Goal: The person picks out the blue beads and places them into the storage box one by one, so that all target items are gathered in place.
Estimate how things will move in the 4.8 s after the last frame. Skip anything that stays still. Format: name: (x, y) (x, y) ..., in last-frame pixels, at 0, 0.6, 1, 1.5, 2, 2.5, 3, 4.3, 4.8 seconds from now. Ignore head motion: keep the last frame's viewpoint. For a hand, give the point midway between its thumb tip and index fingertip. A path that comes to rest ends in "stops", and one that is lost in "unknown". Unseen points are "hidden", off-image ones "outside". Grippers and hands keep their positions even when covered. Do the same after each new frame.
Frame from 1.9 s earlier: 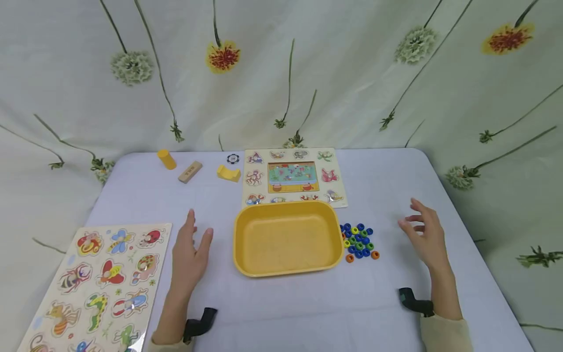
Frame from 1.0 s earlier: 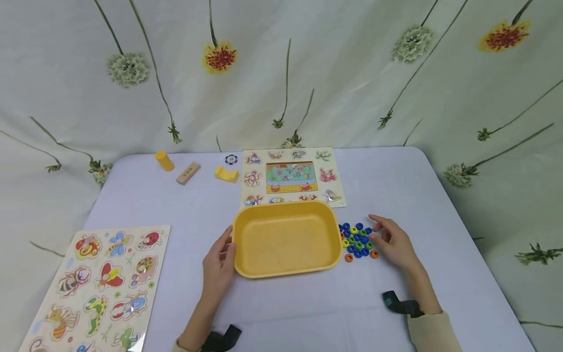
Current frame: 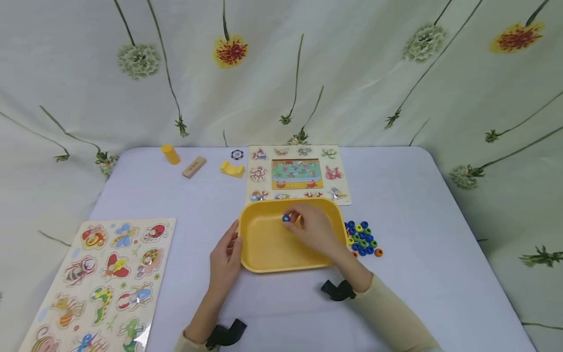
blue bead: (287, 218) (259, 232) stops
blue bead: (368, 233) (368, 233) (368, 233) (368, 233) (368, 233) (372, 236) (341, 222) (282, 235) (282, 235)
right hand: (275, 220) (249, 230) (295, 218) (381, 220) (363, 232) (359, 237) (327, 224) (293, 225) (363, 215)

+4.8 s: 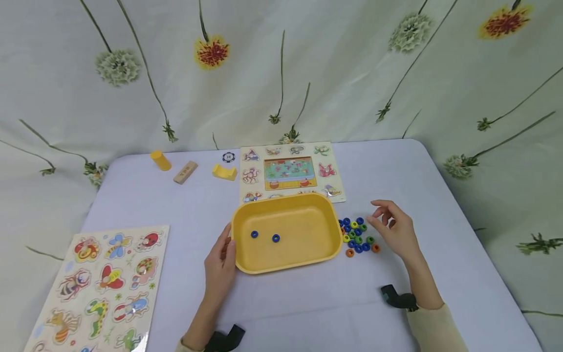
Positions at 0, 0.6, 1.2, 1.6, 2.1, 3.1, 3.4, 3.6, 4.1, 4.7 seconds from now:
blue bead: (360, 221) (359, 220) (311, 213) (282, 237) (271, 239) stops
blue bead: (358, 232) (358, 232) (358, 232) (358, 232) (358, 232) (358, 232) (358, 232) (358, 232) (356, 230) (327, 214)
right hand: (358, 211) (346, 220) (299, 217) (270, 239) (263, 234) (353, 218) (349, 228) (348, 230) (345, 231) (314, 217)

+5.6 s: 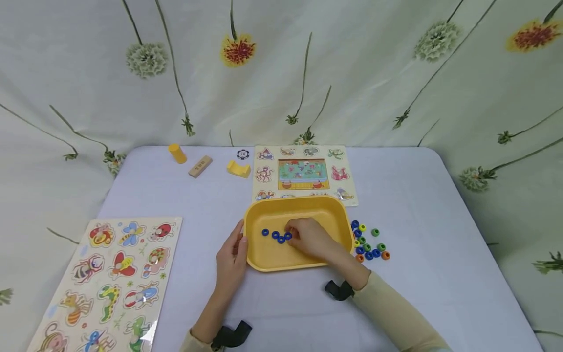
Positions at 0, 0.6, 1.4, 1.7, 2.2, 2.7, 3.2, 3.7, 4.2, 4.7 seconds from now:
blue bead: (355, 224) (355, 224) (355, 224) (356, 222) (354, 207) (296, 227) (291, 234) stops
right hand: (277, 235) (349, 206) (342, 222) (342, 221) (341, 207) (284, 229) (280, 231) (340, 206) (341, 219) (339, 222)

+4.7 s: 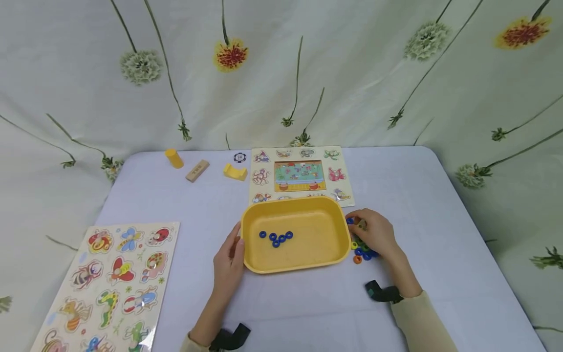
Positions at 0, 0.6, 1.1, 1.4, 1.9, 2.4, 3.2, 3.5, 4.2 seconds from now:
blue bead: (350, 221) (308, 223) (288, 232) stops
blue bead: (355, 233) (355, 233) (355, 233) (355, 233) (355, 233) (355, 233) (359, 217) (324, 217) (292, 231)
right hand: (335, 222) (295, 226) (275, 237) (275, 235) (324, 221) (353, 225) (345, 219) (313, 221) (280, 233)

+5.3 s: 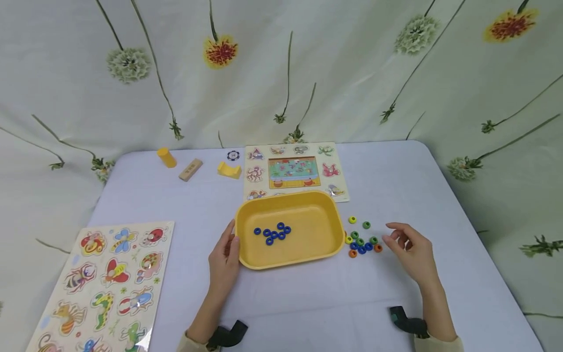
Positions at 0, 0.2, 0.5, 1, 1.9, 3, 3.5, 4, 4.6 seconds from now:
blue bead: (369, 246) (369, 246) (369, 246) (371, 240) (295, 233) (285, 234) stops
blue bead: (362, 250) (362, 250) (362, 250) (362, 250) (362, 250) (362, 250) (362, 250) (362, 250) (338, 219)
right hand: (373, 232) (365, 239) (357, 246) (356, 240) (283, 234) (345, 226) (355, 242) (350, 252) (326, 224)

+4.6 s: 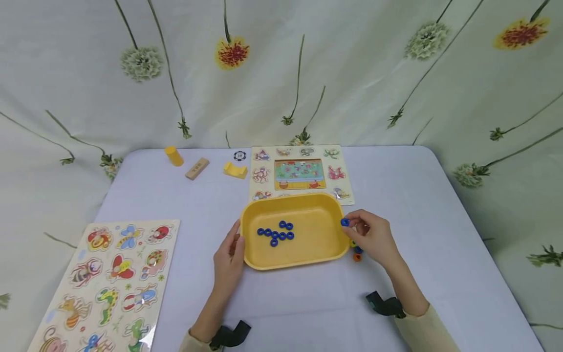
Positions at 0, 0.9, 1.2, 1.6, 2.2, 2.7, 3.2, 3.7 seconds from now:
blue bead: (345, 222) (296, 228) stops
blue bead: (358, 250) (358, 250) (358, 250) (358, 250) (358, 250) (359, 249) (364, 243) (343, 216)
right hand: (333, 226) (285, 230) (287, 227) (328, 219) (360, 233) (347, 250) (349, 244) (329, 219)

